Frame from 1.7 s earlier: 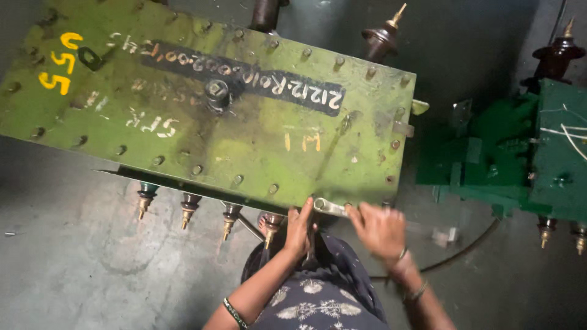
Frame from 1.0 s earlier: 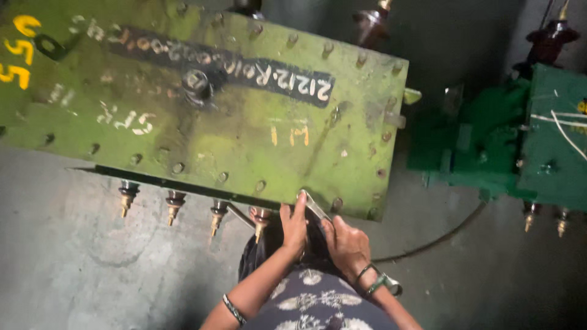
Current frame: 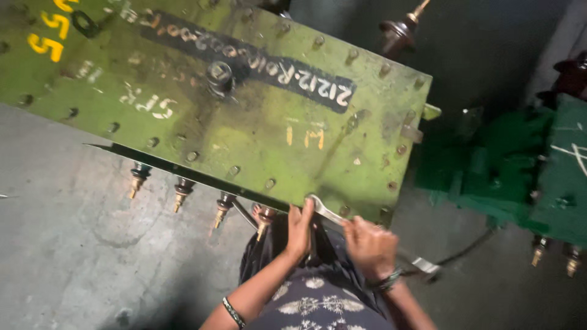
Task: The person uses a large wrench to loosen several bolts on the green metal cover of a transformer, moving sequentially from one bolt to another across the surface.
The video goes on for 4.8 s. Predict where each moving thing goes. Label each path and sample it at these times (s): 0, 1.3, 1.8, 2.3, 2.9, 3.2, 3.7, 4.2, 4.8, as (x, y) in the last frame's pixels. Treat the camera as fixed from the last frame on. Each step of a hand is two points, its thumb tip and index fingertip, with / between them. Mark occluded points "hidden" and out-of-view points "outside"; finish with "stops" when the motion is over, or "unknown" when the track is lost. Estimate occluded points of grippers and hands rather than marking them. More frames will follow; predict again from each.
long steel ring wrench: (371, 237) (373, 174) (369, 163) (373, 236) (371, 237) (389, 192) (370, 161) (384, 191) (360, 242)
left hand: (306, 195)/(309, 200) (310, 198)/(309, 196) (310, 198)/(306, 193) (312, 202)/(311, 200) (311, 203)/(310, 200) (297, 203)/(310, 204) (314, 202)/(312, 202) (312, 207)/(311, 199) (314, 202)/(316, 210)
right hand: (344, 218)/(353, 228) (335, 181)/(357, 186) (336, 179)/(356, 175) (345, 225)/(358, 233) (343, 227)/(357, 231) (351, 194)/(375, 202) (340, 180)/(359, 176) (346, 199)/(369, 201) (342, 233)/(351, 238)

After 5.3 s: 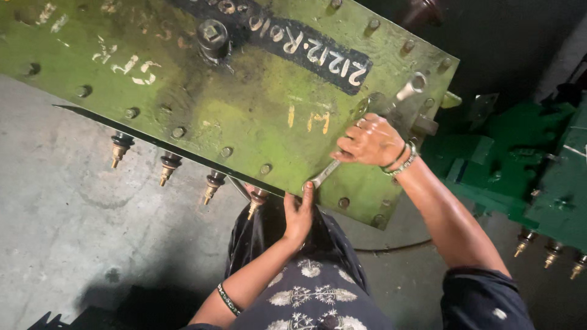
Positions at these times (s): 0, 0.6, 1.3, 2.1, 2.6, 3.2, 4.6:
long steel ring wrench: (365, 136) (385, 165) (373, 141) (372, 147) (389, 177) (371, 231) (371, 158)
hex cover bolt: (309, 186) (308, 187) (308, 182) (308, 189) (308, 188) (307, 187) (293, 151)
left hand: (310, 188)/(309, 189) (308, 189)/(304, 186) (311, 189)/(306, 199) (308, 194)/(305, 190) (306, 193)/(305, 191) (306, 189)/(307, 190) (295, 142)/(295, 134)
right hand: (333, 157)/(358, 152) (350, 171)/(371, 175) (344, 151)/(361, 151) (341, 161)/(365, 161) (351, 183)/(376, 185) (351, 221)/(363, 230) (354, 163)/(382, 162)

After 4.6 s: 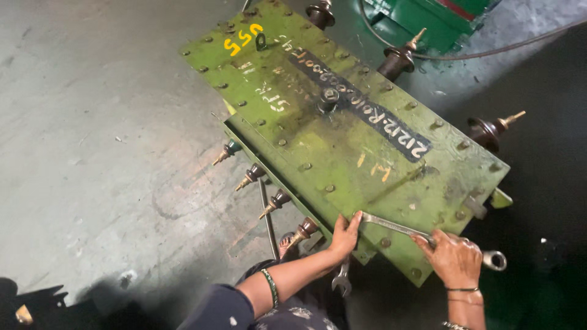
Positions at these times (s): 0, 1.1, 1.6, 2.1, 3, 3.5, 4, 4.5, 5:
long steel ring wrench: (427, 238) hidden (411, 207) (454, 201) (461, 233) (455, 196) (452, 203) (452, 210) (436, 252)
open-ended steel spanner: (345, 268) hidden hidden hidden (369, 269) hidden hidden hidden (371, 270)
hex cover bolt: (360, 215) hidden (408, 205) (385, 201) (385, 211) (380, 220) (375, 223) (371, 219) (381, 208)
left hand: (359, 214)/(357, 212) (403, 216)/(396, 204) (404, 207)/(397, 199) (382, 194)/(375, 201) (369, 203)/(359, 210) (383, 211)/(377, 217) (380, 210)/(374, 215) (379, 208)/(370, 217) (384, 201)/(372, 209)

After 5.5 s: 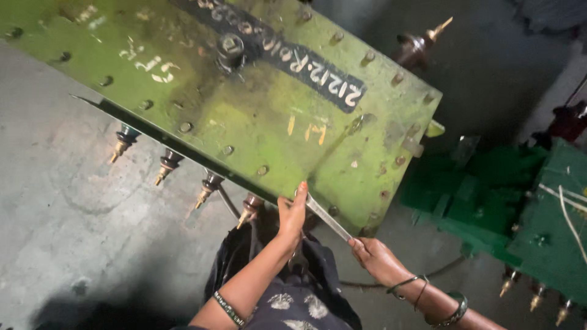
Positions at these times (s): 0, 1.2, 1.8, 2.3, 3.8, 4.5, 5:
long steel ring wrench: (341, 231) (310, 253) (303, 242) (406, 246) (300, 209) (321, 207) (354, 152)
open-ended steel spanner: (298, 252) hidden hidden (278, 242) (239, 199) (257, 214) (256, 210)
hex cover bolt: (302, 192) (300, 181) (308, 175) stops
hex cover bolt: (262, 170) (262, 170) (262, 170) (262, 170) (266, 150) (275, 149) (276, 153)
left hand: (304, 187)/(297, 198) (303, 167)/(299, 175) (308, 165)/(312, 172) (286, 193)/(291, 197) (265, 148)/(265, 157) (275, 143)/(269, 155) (276, 145)/(269, 155)
right hand: (350, 247)/(361, 265) (309, 292)/(314, 305) (284, 283)/(288, 302) (378, 270)/(359, 274) (297, 202)/(297, 224) (316, 198)/(322, 215) (338, 143)/(357, 159)

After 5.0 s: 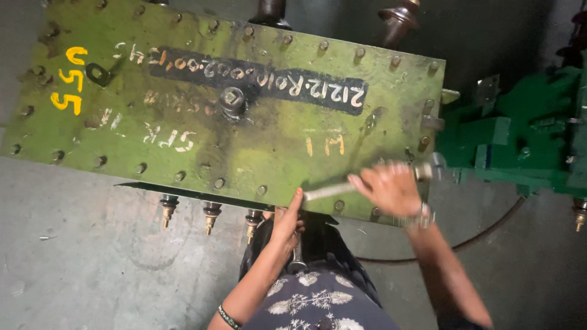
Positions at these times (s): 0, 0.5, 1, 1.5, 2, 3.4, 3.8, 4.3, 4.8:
long steel ring wrench: (369, 182) (366, 166) (373, 213) (358, 231) (354, 233) (353, 151) (343, 241) (344, 171) (348, 215)
open-ended steel spanner: (298, 249) (298, 246) (301, 250) (296, 251) (290, 254) (298, 253) (296, 249) (285, 242) (284, 247)
hex cover bolt: (300, 196) (296, 188) (293, 190) (290, 190) (289, 193) (291, 193) (289, 191) (277, 187) (269, 188)
left hand: (298, 189)/(295, 194) (298, 189)/(296, 192) (295, 191)/(294, 198) (296, 191)/(292, 194) (292, 188)/(287, 190) (296, 190)/(299, 197) (291, 184)/(290, 190) (288, 180)/(288, 173) (282, 179)/(281, 170)
right hand: (352, 179)/(374, 187) (345, 165)/(369, 169) (349, 209)/(371, 220) (347, 226)/(363, 236) (343, 228)/(355, 238) (333, 160)/(358, 151) (337, 239)/(343, 251) (334, 168)/(354, 178) (331, 199)/(347, 219)

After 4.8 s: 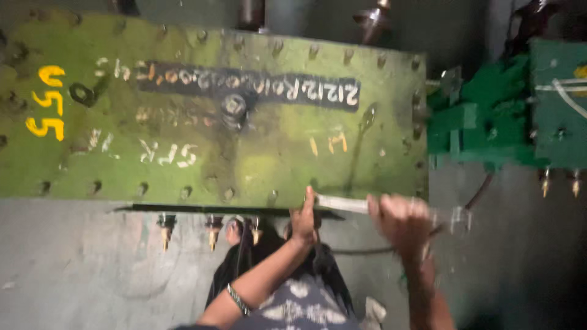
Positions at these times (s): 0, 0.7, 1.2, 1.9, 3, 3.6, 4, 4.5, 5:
long steel ring wrench: (387, 209) (381, 189) (378, 194) (372, 227) (383, 174) (380, 178) (378, 194) (374, 207) (407, 191)
open-ended steel spanner: (320, 251) (319, 247) (316, 250) (321, 236) (327, 250) (315, 245) (315, 233) (327, 218) (335, 237)
hex cover bolt: (310, 196) (309, 197) (309, 200) (315, 185) (313, 192) (308, 187) (307, 175) (314, 163) (328, 180)
left hand: (306, 185)/(301, 176) (306, 192)/(308, 190) (302, 189)/(299, 186) (312, 170)/(317, 174) (309, 188)/(300, 186) (302, 179)/(292, 184) (303, 164)/(294, 169) (312, 153)/(303, 157) (316, 173)/(315, 173)
right hand: (367, 197)/(387, 213) (365, 178)/(379, 192) (359, 187)/(376, 195) (344, 215)/(369, 231) (359, 188)/(386, 179) (368, 185)/(399, 180) (362, 198)/(395, 203) (364, 207)/(389, 221) (391, 193)/(425, 200)

